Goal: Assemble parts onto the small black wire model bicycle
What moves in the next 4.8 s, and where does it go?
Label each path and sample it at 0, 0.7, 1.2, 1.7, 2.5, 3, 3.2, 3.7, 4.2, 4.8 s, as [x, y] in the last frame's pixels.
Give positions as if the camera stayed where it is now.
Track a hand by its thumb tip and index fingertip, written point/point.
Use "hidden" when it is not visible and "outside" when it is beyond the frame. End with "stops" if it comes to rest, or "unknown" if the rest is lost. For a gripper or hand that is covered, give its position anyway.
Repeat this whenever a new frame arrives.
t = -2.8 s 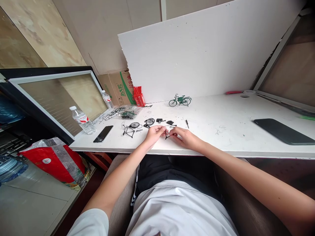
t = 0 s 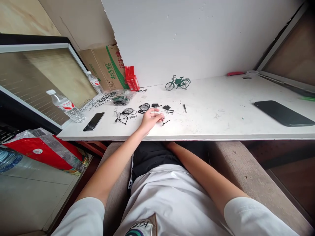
black V-shaped bicycle frame piece: [164, 123] [164, 123] [162, 120] [156, 119] stops
left hand: [164, 113]/[159, 111] [166, 114]/[163, 112] [162, 110]/[161, 111] [153, 110]/[152, 112] [155, 110]/[156, 113] [155, 112]/[156, 114] [155, 112]/[156, 115] [154, 112]/[155, 114] stops

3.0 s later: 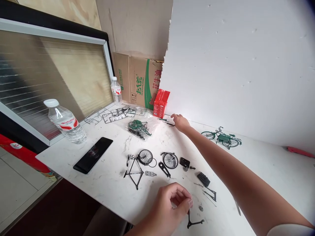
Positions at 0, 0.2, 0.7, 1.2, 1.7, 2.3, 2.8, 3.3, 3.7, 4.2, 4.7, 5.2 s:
black V-shaped bicycle frame piece: [191, 222] [191, 222] [189, 224] [189, 224] [189, 229] [187, 226] [186, 229] [186, 228] [186, 233] [186, 232] [183, 219] [193, 224]
left hand: [191, 201]/[189, 199] [190, 201]/[188, 199] [190, 202]/[188, 200] [190, 203]/[187, 201] [195, 209]/[187, 202] [194, 212]/[186, 201] [194, 216]/[186, 204] [193, 215]/[186, 203] [194, 222]/[186, 205] [194, 223]/[185, 206] [192, 216]/[182, 195] [201, 230]/[188, 194]
right hand: [176, 121]/[171, 118] [174, 121]/[170, 119] [170, 121]/[170, 123] [174, 121]/[173, 122] [188, 135]/[186, 135] [198, 161]/[195, 158] [207, 182]/[201, 178] [210, 189]/[205, 185] [201, 188]/[199, 184] [198, 183]/[198, 180] [205, 214]/[200, 206] outside/[209, 229]

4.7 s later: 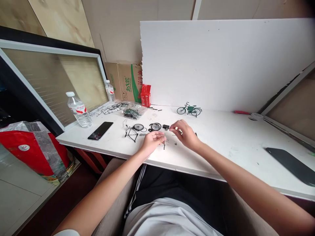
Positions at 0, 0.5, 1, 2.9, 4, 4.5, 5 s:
black V-shaped bicycle frame piece: [164, 144] [170, 144] [172, 148] [224, 167] [191, 152] [177, 142] [176, 141]
left hand: [167, 138]/[163, 135] [172, 141]/[167, 134] [177, 148]/[173, 142] outside/[113, 228] [181, 151]/[182, 142] [178, 143]/[177, 145] [176, 144]/[175, 145]
right hand: [171, 130]/[171, 131] [179, 140]/[177, 143] [177, 143]/[176, 146] [222, 167]/[225, 175] [198, 148]/[197, 151] [181, 138]/[178, 142] [179, 140]/[177, 143]

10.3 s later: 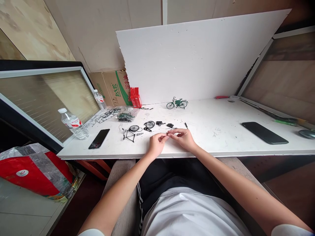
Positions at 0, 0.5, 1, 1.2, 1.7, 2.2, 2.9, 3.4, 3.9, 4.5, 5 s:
black V-shaped bicycle frame piece: [167, 134] [167, 135] [167, 136] [167, 136] [168, 137] [168, 137] [165, 138] [166, 138] [166, 137] [160, 132] [160, 133]
small black screwdriver: [186, 125] [186, 125] [186, 125] [186, 125] [186, 125] [186, 125] [185, 127] [184, 128] [183, 127] [176, 123] [171, 128]
left hand: [168, 136]/[169, 138] [169, 136]/[169, 137] [169, 137]/[170, 138] [169, 138]/[170, 138] [170, 138]/[171, 138] [170, 138]/[170, 138] [170, 138]/[169, 138] [171, 138]/[170, 138] [172, 138]/[171, 139] [166, 132]/[165, 132] [167, 133]/[164, 133]
right hand: [169, 134]/[168, 134] [169, 134]/[168, 134] [169, 134]/[168, 135] [169, 135]/[169, 135] [169, 135]/[169, 136] [169, 136]/[169, 137] [181, 128]/[179, 126] [188, 128]/[183, 126] [189, 128]/[180, 127] [176, 125]/[175, 124] [173, 129]/[170, 130]

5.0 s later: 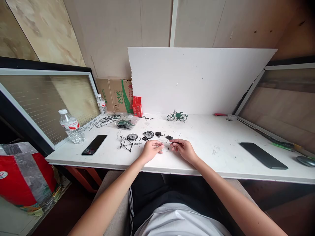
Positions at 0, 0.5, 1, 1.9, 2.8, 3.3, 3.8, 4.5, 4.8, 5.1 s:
black V-shaped bicycle frame piece: [158, 145] [159, 146] [159, 146] [159, 147] [160, 146] [160, 147] [159, 147] [159, 145] [164, 148] [165, 148]
small black screwdriver: [171, 141] [171, 143] [171, 144] [170, 143] [171, 144] [172, 143] [171, 143] [176, 140] stops
left hand: [166, 146]/[163, 145] [166, 147]/[164, 146] [166, 148]/[164, 147] [166, 148]/[165, 148] [166, 149]/[166, 148] [166, 148]/[166, 147] [166, 148]/[166, 148] [166, 146]/[164, 145] [170, 148]/[168, 147] [170, 150]/[169, 148]
right hand: [173, 142]/[170, 142] [171, 144]/[170, 144] [172, 144]/[170, 146] [171, 144]/[170, 147] [172, 143]/[173, 150] [171, 146]/[171, 148] [171, 146]/[173, 150] [171, 143]/[177, 148] [170, 147]/[178, 145] [169, 149]/[178, 147]

